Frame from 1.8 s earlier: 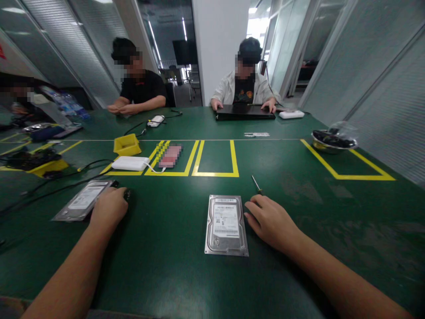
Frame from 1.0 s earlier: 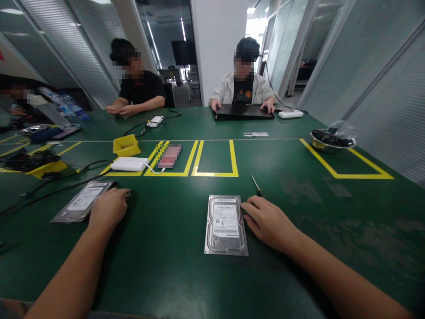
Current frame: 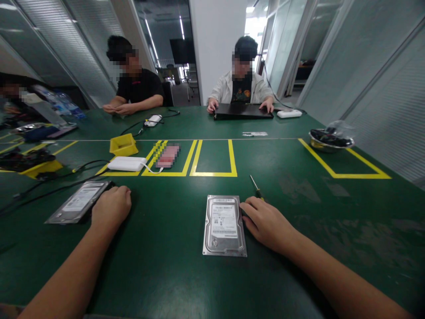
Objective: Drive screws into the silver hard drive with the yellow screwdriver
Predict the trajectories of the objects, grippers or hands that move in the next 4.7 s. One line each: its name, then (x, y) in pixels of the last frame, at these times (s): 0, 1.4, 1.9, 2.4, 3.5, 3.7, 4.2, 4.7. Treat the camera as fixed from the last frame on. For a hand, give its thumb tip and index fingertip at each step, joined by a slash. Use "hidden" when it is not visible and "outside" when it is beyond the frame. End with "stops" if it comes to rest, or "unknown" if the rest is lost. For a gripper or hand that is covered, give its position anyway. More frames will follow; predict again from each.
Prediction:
left hand: (131, 191)/(128, 195) (224, 218)/(223, 220) (226, 230)/(226, 226) (223, 226)/(224, 223) (218, 221)/(218, 220) (219, 221)/(219, 221) (234, 221)/(234, 223) (239, 218)/(238, 221)
right hand: (246, 216)/(240, 211) (247, 221)/(240, 215) (243, 265)/(234, 216) (237, 257)/(232, 215) (232, 263)/(230, 214) (236, 264)/(231, 214) (244, 254)/(238, 211) (243, 250)/(239, 218)

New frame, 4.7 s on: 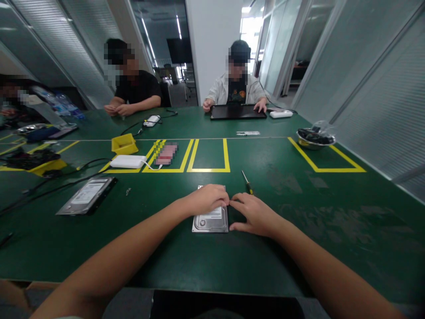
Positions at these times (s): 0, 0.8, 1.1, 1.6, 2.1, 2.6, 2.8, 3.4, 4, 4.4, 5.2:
yellow and black screwdriver: (248, 185) (248, 185) (248, 185) (248, 185) (248, 185) (247, 186) (247, 185) (251, 168) (228, 168) (222, 177) (222, 176)
left hand: (227, 203)/(227, 206) (227, 204)/(228, 209) (225, 203)/(226, 207) (224, 205)/(225, 208) (224, 215)/(225, 206) (222, 227)/(223, 209) (223, 234)/(223, 208) (222, 240)/(225, 207) stops
right hand: (230, 229)/(228, 205) (230, 228)/(227, 207) (230, 226)/(227, 206) (233, 215)/(230, 204) (238, 202)/(237, 197) (250, 198)/(252, 190) (253, 196)/(253, 189) (260, 171)/(262, 167) (237, 169)/(239, 166) (227, 178)/(231, 179) (226, 176)/(230, 178)

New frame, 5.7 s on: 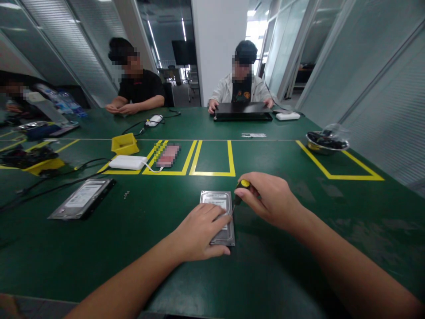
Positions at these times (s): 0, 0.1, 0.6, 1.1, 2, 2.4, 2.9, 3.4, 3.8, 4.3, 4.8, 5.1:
right hand: (237, 190)/(241, 189) (237, 191)/(241, 189) (232, 203)/(237, 198) (238, 192)/(243, 191) (245, 200)/(232, 195) (242, 198)/(233, 193) (235, 193)/(233, 184) (238, 193)/(232, 186) (239, 193)/(233, 187) (243, 191)/(232, 186) (240, 194)/(229, 186) (235, 194)/(236, 184)

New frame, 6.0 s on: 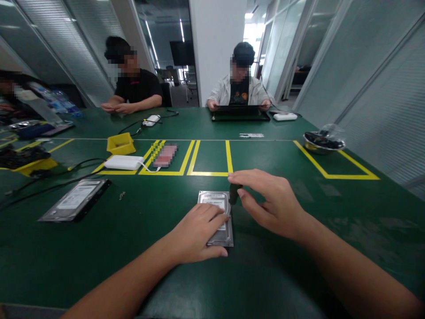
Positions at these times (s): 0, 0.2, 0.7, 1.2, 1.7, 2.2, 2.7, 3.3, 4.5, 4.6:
right hand: (244, 192)/(230, 183) (243, 191)/(230, 184) (240, 191)/(230, 183) (236, 193)/(228, 182) (230, 195)/(228, 182) (236, 190)/(231, 179) (231, 197)/(226, 185) (230, 195)/(228, 185) (239, 192)/(228, 186) (238, 192)/(228, 185)

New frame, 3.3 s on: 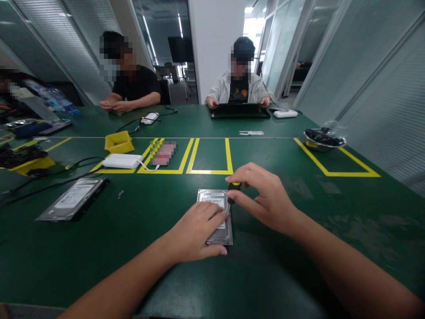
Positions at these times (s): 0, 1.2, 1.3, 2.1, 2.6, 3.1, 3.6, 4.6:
right hand: (229, 193)/(227, 183) (238, 190)/(226, 185) (237, 191)/(227, 184) (241, 190)/(227, 182) (234, 193)/(229, 181) (232, 197)/(227, 187) (236, 198)/(223, 186) (231, 197)/(226, 187)

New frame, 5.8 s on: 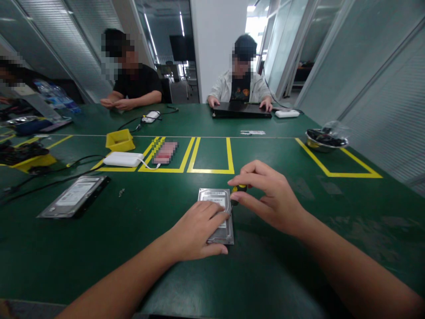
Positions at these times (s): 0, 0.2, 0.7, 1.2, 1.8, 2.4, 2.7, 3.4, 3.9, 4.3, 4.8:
right hand: (233, 194)/(229, 186) (238, 190)/(230, 180) (244, 187)/(230, 178) (235, 196)/(233, 184) (237, 194)/(234, 185) (238, 193)/(234, 186) (243, 191)/(231, 182) (238, 190)/(232, 178) (239, 189)/(231, 181) (242, 187)/(231, 181) (243, 190)/(234, 183)

